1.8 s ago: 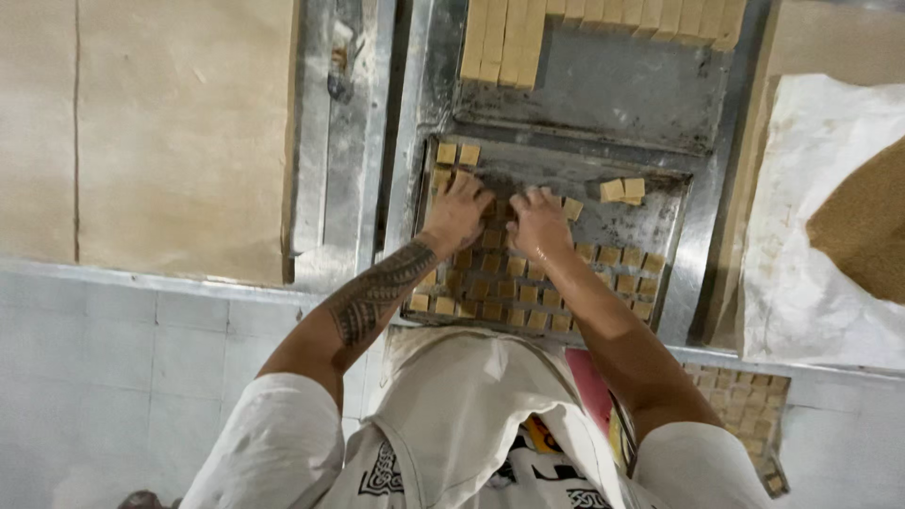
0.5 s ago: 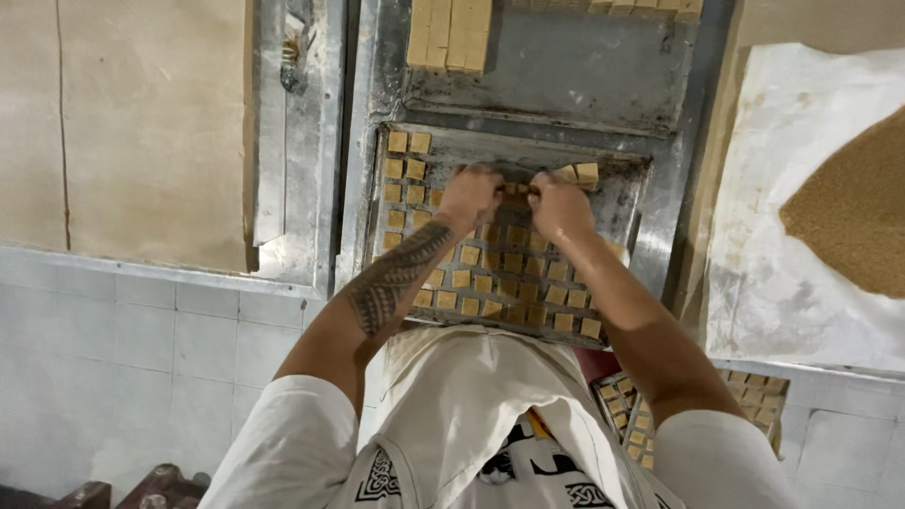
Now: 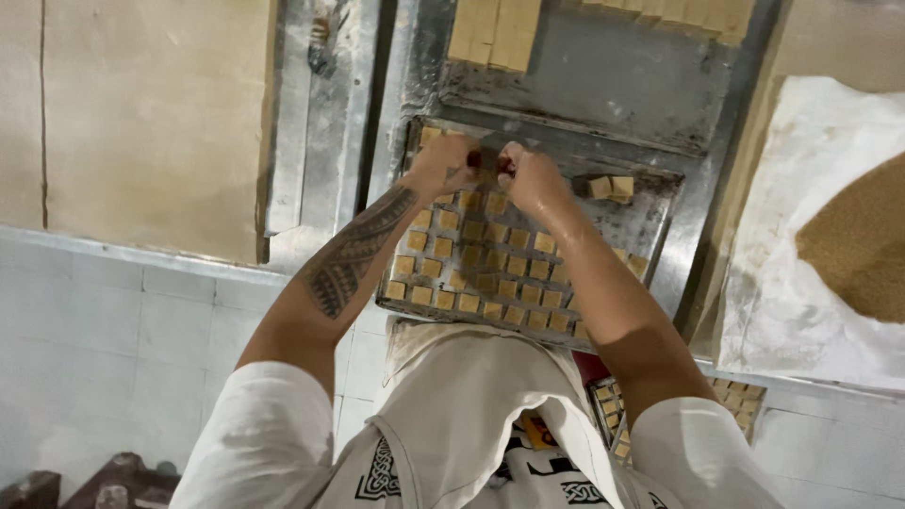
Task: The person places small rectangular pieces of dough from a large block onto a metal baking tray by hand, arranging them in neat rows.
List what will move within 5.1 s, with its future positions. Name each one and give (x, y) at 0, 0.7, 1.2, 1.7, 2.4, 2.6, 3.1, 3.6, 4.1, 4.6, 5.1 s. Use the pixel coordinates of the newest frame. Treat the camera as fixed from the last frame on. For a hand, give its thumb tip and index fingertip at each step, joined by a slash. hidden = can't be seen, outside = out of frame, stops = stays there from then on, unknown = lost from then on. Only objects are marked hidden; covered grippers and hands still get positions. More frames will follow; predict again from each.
left hand: (468, 164)/(475, 151) (487, 203)/(509, 171) (516, 194)/(519, 183) (462, 143)/(480, 112) (562, 194)/(563, 165) (559, 174)/(565, 158) (560, 175)/(565, 168) (486, 177)/(496, 168) (484, 200)/(494, 175) (560, 168)/(570, 148) (554, 162)/(550, 158)
right hand: (506, 175)/(508, 160) (559, 202)/(562, 175) (554, 210)/(561, 192) (511, 147)/(508, 127) (601, 189)/(612, 171) (592, 182)/(597, 171) (606, 170)/(616, 163) (521, 199)/(521, 183) (523, 206)/(528, 180) (595, 178)/(596, 162) (589, 164)/(593, 157)

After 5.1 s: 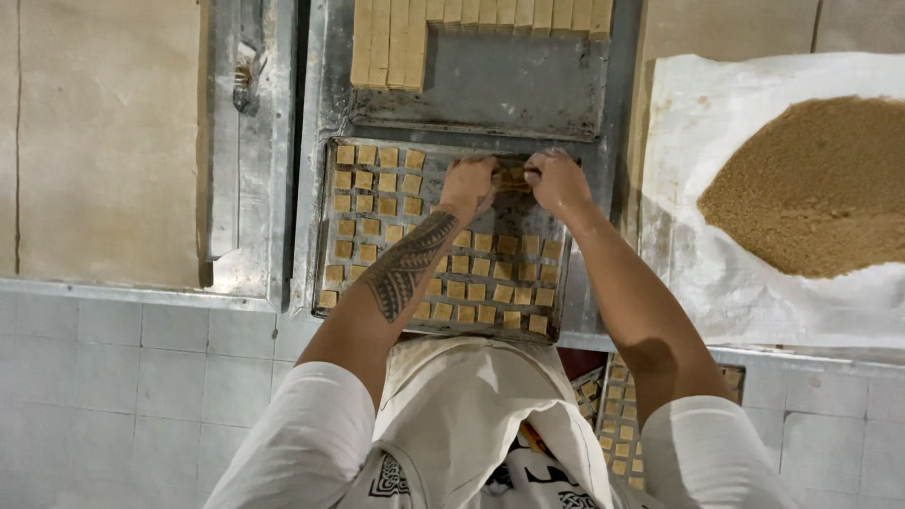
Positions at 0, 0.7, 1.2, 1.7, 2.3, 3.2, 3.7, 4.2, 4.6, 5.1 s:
left hand: (497, 176)/(493, 172) (497, 174)/(490, 170) (498, 160)/(480, 168) (472, 218)/(481, 204) (491, 198)/(488, 174) (518, 225)/(527, 203) (504, 199)/(496, 178) (492, 185)/(500, 173) (446, 183)/(434, 190) (450, 208)/(457, 185)
right hand: (527, 174)/(530, 167) (531, 170)/(538, 167) (520, 182)/(518, 183) (506, 231)/(509, 216) (524, 185)/(539, 171) (555, 229)/(559, 200) (543, 202)/(546, 191) (526, 185)/(522, 169) (499, 197)/(503, 194) (489, 212)/(492, 187)

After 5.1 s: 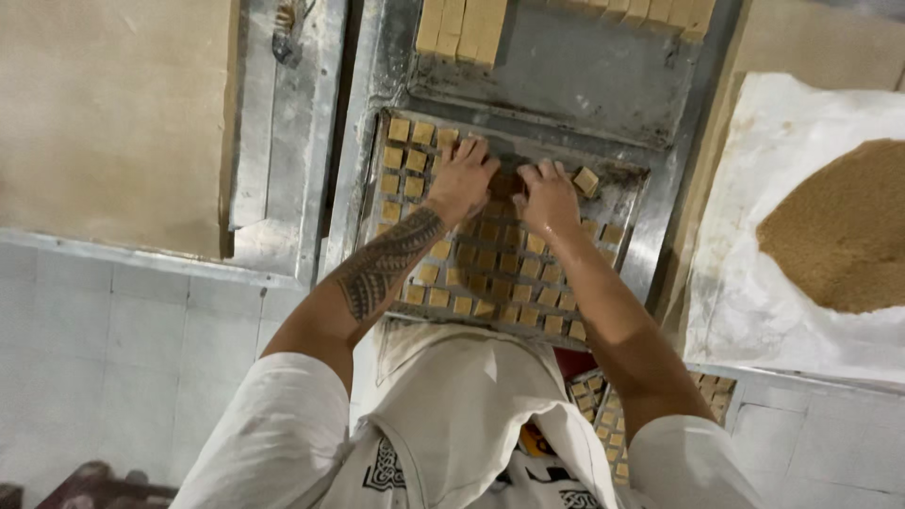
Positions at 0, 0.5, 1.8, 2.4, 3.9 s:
left hand: (478, 189)/(488, 166) (531, 188)/(529, 164) (485, 155)/(495, 137) (541, 175)/(545, 162) (418, 249)/(415, 232)
right hand: (517, 199)/(524, 174) (598, 169)/(605, 157) (524, 167)/(529, 138) (575, 193)/(583, 173) (544, 62)/(549, 72)

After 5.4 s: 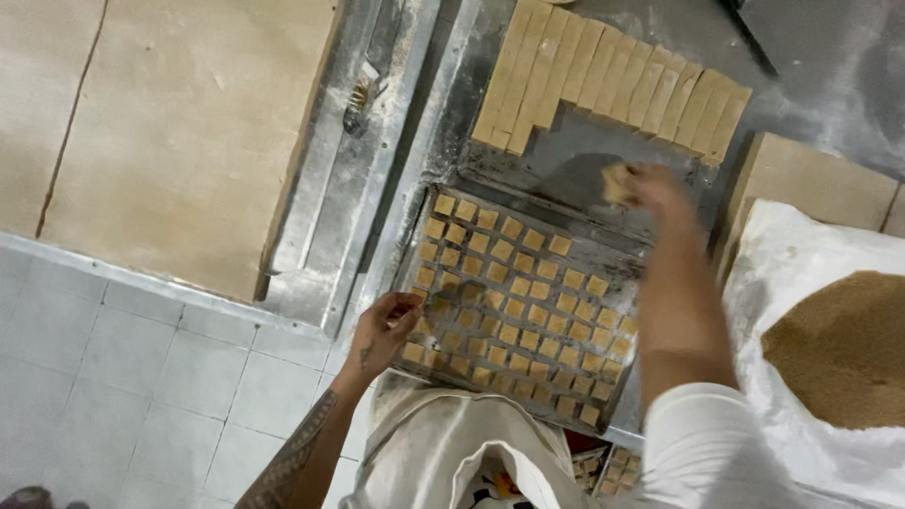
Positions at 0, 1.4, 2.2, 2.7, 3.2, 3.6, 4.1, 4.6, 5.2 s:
small stack of dough slices: (618, 184) (669, 189) stops
small stack of dough slices: hidden (576, 124) (595, 172) (589, 161) (579, 158) stops
square dough piece: hidden hidden hidden hidden (599, 244) (583, 236) (573, 236) (562, 235) (562, 235)
left hand: (415, 312)/(418, 303) (402, 301)/(403, 291) (499, 283)/(501, 271) (515, 326)/(517, 312) (525, 320)/(527, 308) (543, 242)/(550, 227) (537, 244)/(550, 220) (442, 318)/(441, 298) (492, 298)/(495, 281)
right hand: (620, 175)/(622, 174) (584, 112)/(589, 122) (598, 173)/(603, 161) (586, 160)/(589, 154) (598, 246)/(599, 237) (579, 251)/(578, 227) (582, 209)/(588, 194) (579, 159)/(583, 155) (643, 197)/(651, 194)

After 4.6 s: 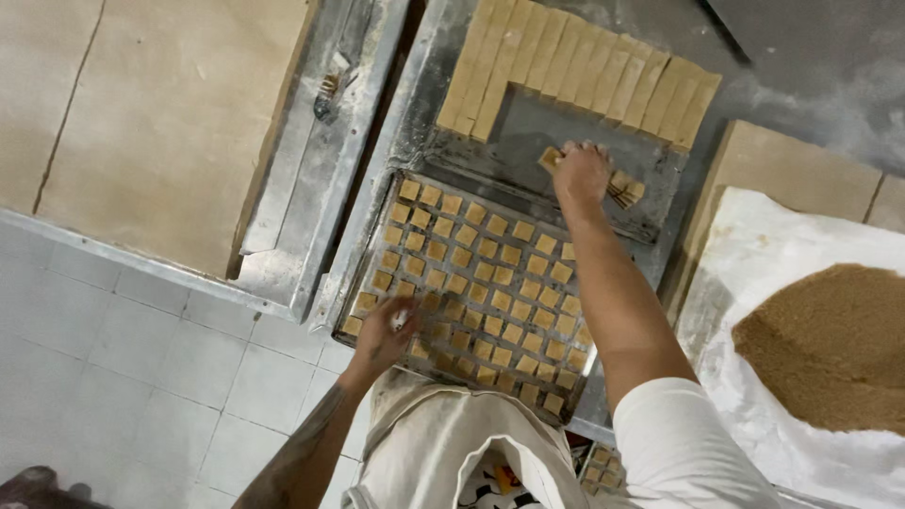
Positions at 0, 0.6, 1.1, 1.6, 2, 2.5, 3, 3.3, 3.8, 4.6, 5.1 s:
square dough piece: hidden (625, 204) (595, 266) (600, 257) (591, 253) (582, 254) stops
square dough piece: hidden hidden hidden hidden hidden hidden hidden hidden (634, 183) (609, 248) (609, 264)
left hand: (416, 319)/(416, 300) (462, 300)/(466, 283) (562, 308)/(573, 291) (544, 308)/(550, 294) (551, 308)/(557, 290) (510, 322)/(514, 297) (474, 323)/(476, 306) (472, 323)/(476, 305) (470, 327)/(473, 308) (475, 328)/(476, 311) (477, 336)/(478, 317)
right hand: (560, 162)/(565, 159) (622, 199)/(631, 196) (586, 273)/(595, 273) (586, 259)/(595, 261) (580, 260)/(590, 242) (601, 193)/(615, 173) (614, 186)/(619, 175) (613, 185)/(618, 175) (627, 180)/(631, 174) (613, 246)/(613, 245) (618, 197)/(634, 179)

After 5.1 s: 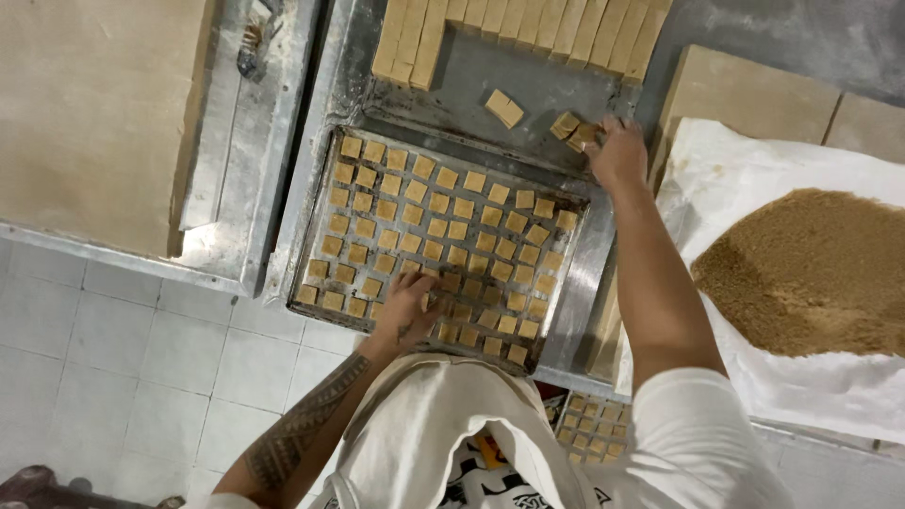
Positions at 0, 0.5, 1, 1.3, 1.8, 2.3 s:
metal baking tray with dough squares: (436, 249) (436, 249) (436, 249) (436, 249) (436, 249) (462, 241)
left hand: (443, 303)/(443, 283) (438, 305)/(440, 288) (549, 227)/(553, 211) (560, 209)/(576, 190) (439, 237)/(436, 219) (333, 281)/(327, 261)
right hand: (586, 142)/(602, 121) (599, 120)/(606, 112) (564, 253)/(566, 238) (565, 248)/(576, 238) (565, 265)/(578, 251) (561, 316)/(570, 316)

